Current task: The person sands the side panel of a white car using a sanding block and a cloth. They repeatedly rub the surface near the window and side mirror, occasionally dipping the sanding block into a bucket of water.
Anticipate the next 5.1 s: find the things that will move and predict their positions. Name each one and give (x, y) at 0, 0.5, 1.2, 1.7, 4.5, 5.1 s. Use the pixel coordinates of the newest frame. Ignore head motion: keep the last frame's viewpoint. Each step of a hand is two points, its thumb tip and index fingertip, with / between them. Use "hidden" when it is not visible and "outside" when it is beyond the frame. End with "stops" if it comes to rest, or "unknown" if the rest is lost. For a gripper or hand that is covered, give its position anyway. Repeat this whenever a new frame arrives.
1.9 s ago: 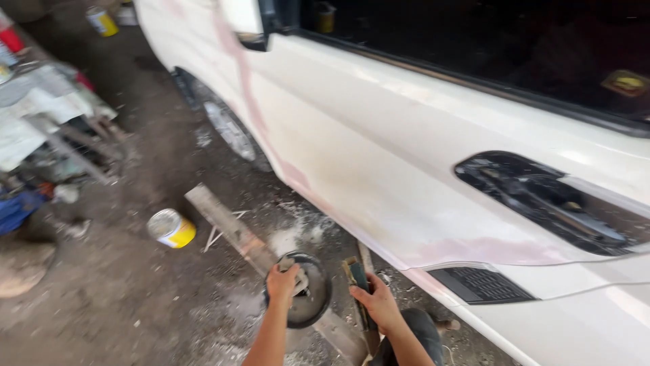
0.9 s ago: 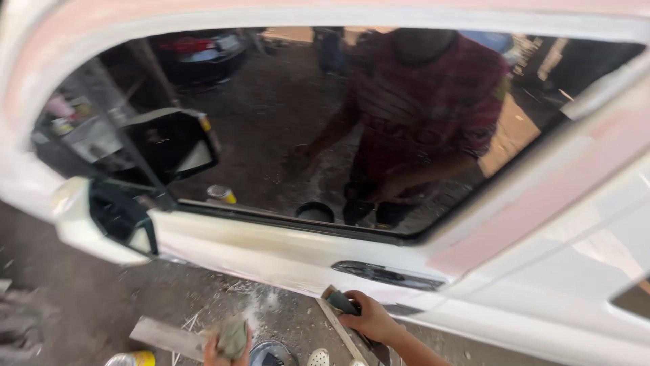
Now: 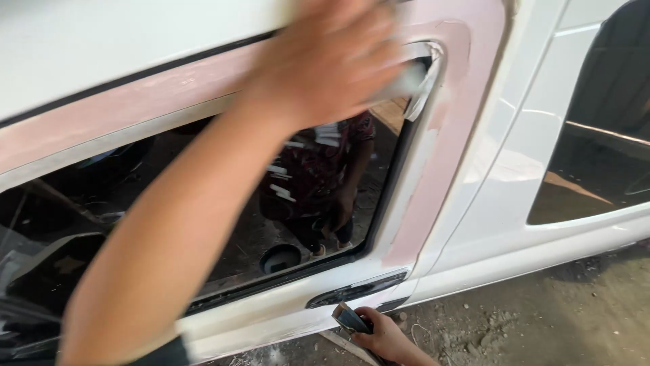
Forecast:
grey cloth: (402, 79) (209, 200) (41, 304) (272, 299) hidden hidden
sanding block with sandpaper: (352, 322) (381, 315) (390, 310) (307, 298) hidden (345, 313)
right hand: (354, 338)/(354, 314) (383, 328)/(380, 304) (390, 322)/(387, 298) (306, 313)/(308, 283) (454, 253)/(422, 252) (380, 289)/(376, 270)

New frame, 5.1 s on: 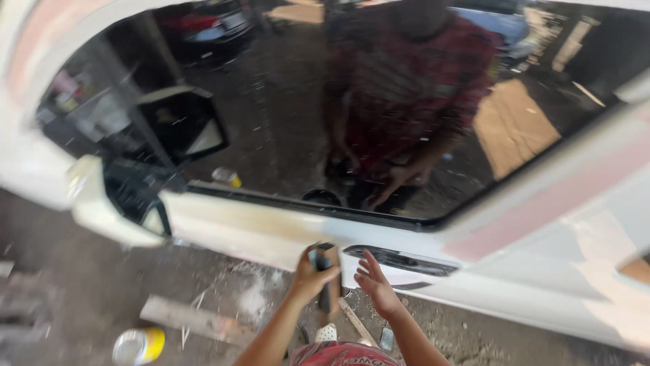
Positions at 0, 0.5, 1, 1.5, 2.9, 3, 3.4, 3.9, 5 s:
grey cloth: hidden hidden (338, 294) (286, 292) (71, 101) (85, 87) (87, 102) (90, 116) (28, 76)
sanding block with sandpaper: (326, 277) (364, 297) (368, 293) (354, 285) (272, 296) (277, 301) (302, 299) (298, 260) (65, 66)
left hand: (337, 268)/(321, 249) (367, 278)/(345, 273) (332, 282)/(332, 286) (294, 289)/(285, 280) (87, 118)/(63, 91) (108, 109)/(81, 82) (233, 50)/(227, 15) (101, 123)/(76, 107) (42, 101)/(20, 73)
right hand: (366, 272)/(368, 256) (359, 310)/(354, 280) (363, 300)/(356, 277) (351, 299)/(343, 275) (271, 312)/(283, 285) (275, 316)/(288, 291) (299, 312)/(308, 285) (296, 265)/(310, 249) (53, 93)/(53, 71)

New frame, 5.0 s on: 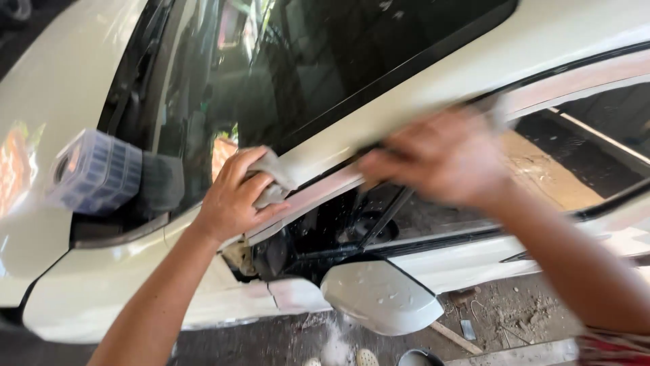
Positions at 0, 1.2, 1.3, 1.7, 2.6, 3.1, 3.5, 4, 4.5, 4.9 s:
grey cloth: (268, 177) (241, 190) (252, 162) (380, 143) outside (240, 352) (239, 347) (247, 326) (251, 320) (252, 332)
sanding block with sandpaper: (437, 137) (450, 140) (414, 147) (408, 163) (363, 170) (316, 204) (326, 204) (298, 216) (294, 225) (346, 209)
left hand: (286, 202)/(272, 175) (246, 204)/(250, 180) (253, 187)/(264, 158) (353, 134)/(359, 135) outside (241, 363)/(233, 350) (240, 354)/(231, 339) (249, 338)/(240, 322) (251, 333)/(246, 318) (254, 340)/(249, 323)
right hand: (384, 180)/(360, 154) (397, 166)/(377, 162) (366, 176)/(341, 171) (348, 189)/(323, 177) (317, 201)/(297, 191) (295, 215)/(258, 214) (301, 225)/(269, 219) (277, 232)/(243, 227) (282, 245)/(244, 236) (329, 207)/(316, 197)

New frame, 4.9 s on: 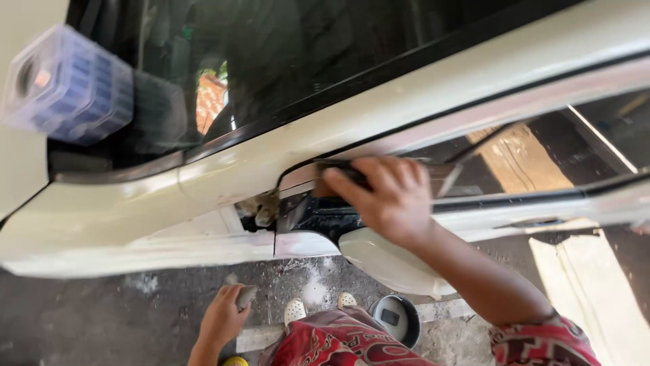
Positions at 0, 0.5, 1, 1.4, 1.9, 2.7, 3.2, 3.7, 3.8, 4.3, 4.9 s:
grey cloth: (244, 295) (260, 278) (271, 285) (259, 284) (262, 246) (506, 81) outside (557, 77) (462, 138) (354, 223) (371, 207)
sanding block with sandpaper: (381, 178) (380, 166) (427, 151) (441, 146) (558, 97) outside outside (571, 90) (620, 72) outside (496, 106)
left hand: (246, 303)/(241, 287) (261, 289)/(256, 272) (273, 297)/(270, 279) (258, 296)/(255, 276) (259, 259)/(271, 230) (494, 80)/(513, 59) outside (525, 97)/(542, 65) (443, 148)/(464, 115) (341, 236)/(362, 207) (375, 218)/(370, 197)
right hand: (361, 175)/(350, 163) (377, 162)/(363, 143) (431, 157)/(429, 134) (449, 148)/(449, 118) (519, 124)/(554, 89) (613, 83)/outside (626, 97)/outside (573, 89)/(626, 55) (611, 90)/outside outside (516, 112)/(536, 90)

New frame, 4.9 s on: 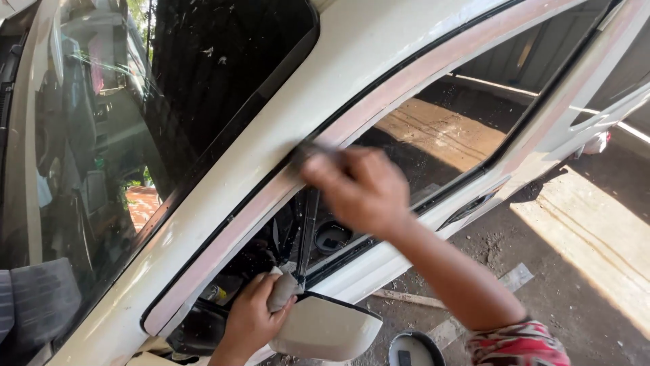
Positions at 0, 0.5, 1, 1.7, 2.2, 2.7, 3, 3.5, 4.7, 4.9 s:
grey cloth: (282, 290) (279, 302) (283, 301) (295, 296) (273, 316) (245, 336) (238, 339) (243, 347) (246, 359) outside
sanding block with sandpaper: (325, 165) (435, 84) (475, 75) (473, 46) (432, 80) (348, 162) (387, 121) (334, 155) (231, 249) (244, 252)
left hand: (290, 300)/(278, 280) (293, 307)/(279, 283) (296, 311)/(283, 283) (307, 304)/(299, 275) (288, 319)/(275, 295) (261, 333)/(244, 320) (257, 337)/(240, 324) (259, 349)/(242, 337) outside/(238, 351) outside/(231, 362)
right hand: (346, 160)/(349, 138) (415, 109)/(432, 88) (441, 98)/(472, 59) (448, 74)/(483, 31) (404, 105)/(422, 66) (314, 184)/(312, 168) (355, 171)/(331, 154) (313, 197)/(285, 194) (220, 285)/(179, 297) (223, 287)/(189, 300)

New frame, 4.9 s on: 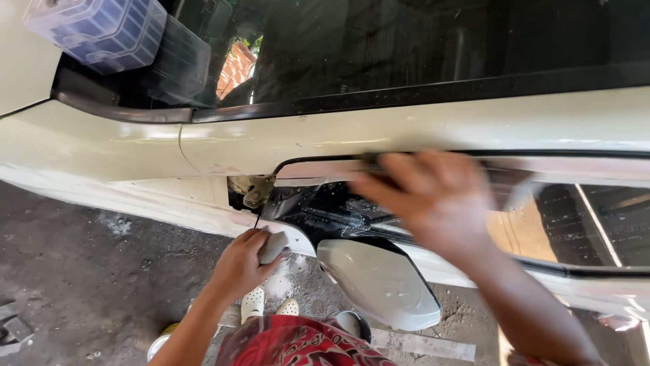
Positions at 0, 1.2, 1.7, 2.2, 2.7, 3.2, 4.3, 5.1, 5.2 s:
grey cloth: (272, 246) (257, 254) (246, 264) (258, 259) (256, 260) (260, 263) (256, 268) (257, 246) (247, 263)
sanding block with sandpaper: (447, 176) (406, 160) (391, 165) (414, 156) (407, 167) (342, 173) (342, 159) (288, 186) (280, 224)
left hand: (282, 257)/(273, 236) (261, 272)/(253, 250) (253, 276)/(244, 255) (266, 276)/(257, 253) (268, 273)/(255, 257) (267, 274)/(256, 256) (259, 282)/(250, 261) (266, 262)/(254, 243) (247, 255)/(245, 239)
right hand: (384, 187)/(355, 173) (362, 170)/(325, 162) (345, 171)/(306, 166) (359, 168)/(321, 164) (358, 186)/(316, 169) (309, 183)/(269, 177) (304, 177)/(264, 176) (253, 219)/(218, 209) (248, 237)/(206, 221)

